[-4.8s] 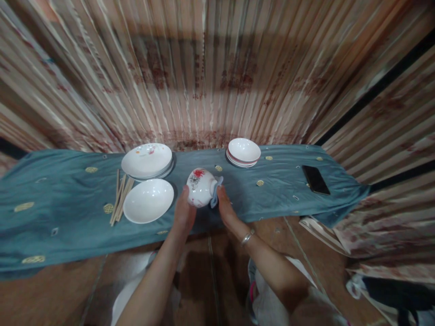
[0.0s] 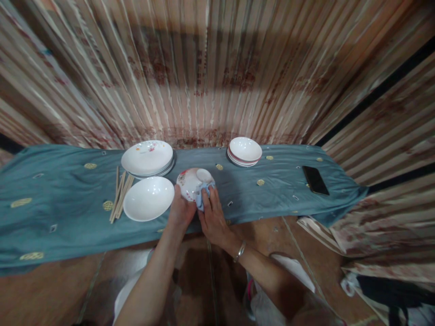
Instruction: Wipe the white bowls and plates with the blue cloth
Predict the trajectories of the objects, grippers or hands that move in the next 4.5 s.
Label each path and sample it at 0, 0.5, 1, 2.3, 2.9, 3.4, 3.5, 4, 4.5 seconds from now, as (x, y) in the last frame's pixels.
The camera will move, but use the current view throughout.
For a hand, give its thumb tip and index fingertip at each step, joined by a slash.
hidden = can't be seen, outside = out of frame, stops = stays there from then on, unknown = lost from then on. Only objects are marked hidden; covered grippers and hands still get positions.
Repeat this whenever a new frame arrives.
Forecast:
light blue cloth: (203, 194) (194, 195) (204, 186) (210, 194) (209, 192) (212, 189) (212, 189) (213, 190) (215, 195)
left hand: (178, 183)/(188, 173) (182, 184)/(192, 178) (193, 183)/(202, 178) (186, 183)/(198, 177) stops
right hand: (201, 210)/(204, 189) (202, 210)/(191, 196) (208, 196)/(204, 178) (210, 204)/(210, 185) (210, 201)/(209, 182) (212, 198)/(212, 179) (212, 198)/(213, 179) (213, 197)/(213, 180) (216, 202)/(213, 187)

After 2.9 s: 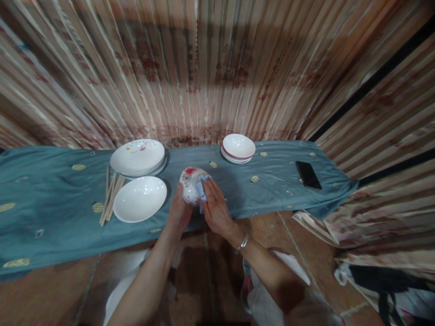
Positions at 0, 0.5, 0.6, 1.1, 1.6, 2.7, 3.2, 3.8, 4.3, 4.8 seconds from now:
white bowl with red flowers: (194, 184) (194, 185) (194, 185) (194, 185) (195, 186) (200, 191) (205, 188) (204, 184) (198, 185) (193, 182)
light blue cloth: (201, 190) (204, 187) (204, 187) (205, 188) (208, 194) (201, 182) (214, 175) (217, 174) (216, 180) (212, 186)
left hand: (181, 182)/(192, 175) (182, 182)/(193, 174) (182, 182)/(193, 174) (181, 182)/(193, 175) (180, 182)/(192, 174) (197, 185)/(202, 183) (197, 185)/(205, 182) (192, 181)/(201, 180) (185, 181)/(197, 175) (179, 179)/(191, 172)
right hand: (203, 200)/(201, 181) (205, 197)/(205, 177) (205, 196)/(205, 177) (206, 196)/(205, 179) (209, 201)/(206, 185) (205, 189)/(203, 172) (215, 173)/(208, 171) (218, 170)/(213, 176) (220, 175)/(214, 183) (209, 187)/(211, 179)

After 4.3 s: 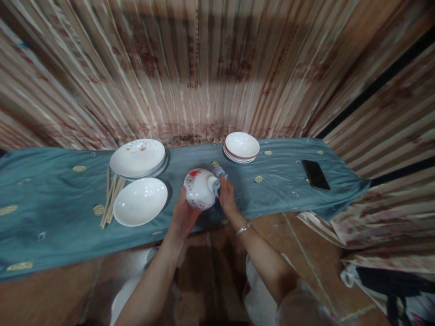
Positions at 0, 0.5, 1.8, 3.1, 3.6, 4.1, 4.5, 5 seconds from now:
white bowl with red flowers: (200, 187) (195, 184) (208, 182) (243, 141) stops
light blue cloth: (218, 181) (215, 187) hidden (253, 167) (254, 166) (247, 168) (252, 170) (185, 205)
left hand: (186, 183)/(198, 176) (180, 181)/(192, 173) (215, 196)/(218, 196) (232, 146)/(227, 138) unknown
right hand: (222, 176)/(216, 184) (212, 189)/(213, 180) unknown

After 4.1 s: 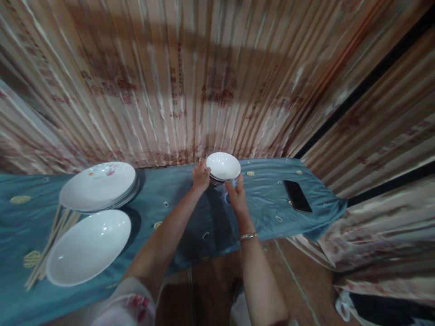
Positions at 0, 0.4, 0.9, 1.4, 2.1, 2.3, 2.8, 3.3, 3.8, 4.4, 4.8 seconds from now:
white bowl with red flowers: (89, 246) (89, 246) (89, 246) (96, 246) (151, 219) (158, 220) (173, 226) stops
light blue cloth: (229, 193) (233, 196) (154, 245) (126, 268) (176, 245) (182, 246) (179, 224) (170, 216) (184, 205) (169, 235) (167, 217)
left hand: (209, 167)/(209, 160) (204, 183)/(197, 172) (106, 229)/(89, 208) (37, 252)/(44, 236) (126, 236)/(134, 236) (144, 235)/(147, 231) (162, 236)/(163, 225) (162, 231)/(161, 217) stops
right hand: (227, 181)/(238, 172) (232, 183)/(237, 175) (149, 230)/(148, 228) (118, 250)/(116, 246) (168, 227)/(167, 223) (175, 226)/(172, 224) (183, 222)/(185, 203) (173, 238)/(162, 232) (186, 221)/(175, 211) (179, 236)/(162, 237) (173, 235)/(160, 219)

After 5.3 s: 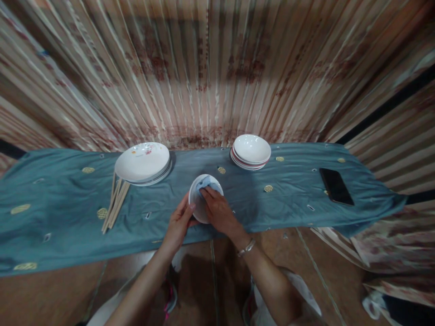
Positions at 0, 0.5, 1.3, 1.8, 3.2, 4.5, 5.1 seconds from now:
light blue cloth: (205, 186) (206, 205) (197, 205) (204, 180) (221, 195) (201, 206) (201, 187)
left hand: (197, 203)/(193, 192) (195, 201)/(193, 191) (187, 200)/(194, 192) (197, 205)/(194, 192) (198, 205)/(194, 191) (191, 203)/(195, 193) (198, 207)/(198, 192)
right hand: (208, 204)/(198, 190) (213, 205)/(207, 209) (202, 206)/(192, 202) (204, 197)/(197, 180) (228, 205)/(219, 200) (203, 224)/(193, 208) (200, 200)/(193, 188)

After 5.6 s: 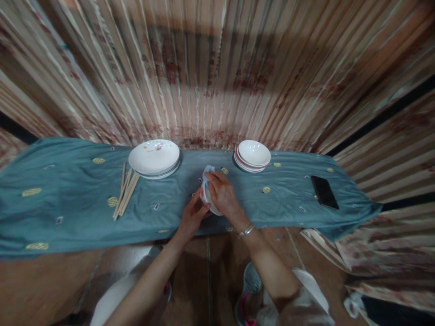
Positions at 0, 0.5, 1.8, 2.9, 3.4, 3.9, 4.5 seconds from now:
light blue cloth: (207, 177) (214, 180) (218, 207) (218, 189) (218, 209) (226, 210) (228, 198)
left hand: (212, 202)/(205, 187) (212, 204)/(206, 187) (214, 206)/(206, 188) (213, 206)/(206, 188) (215, 206)/(207, 188) (213, 201)/(201, 188) (219, 210)/(217, 203)
right hand: (211, 182)/(203, 175) (219, 178)/(213, 172) (224, 211)/(214, 209) (217, 201)/(209, 191) (218, 204)/(209, 206) (219, 210)/(216, 207) (232, 200)/(231, 197)

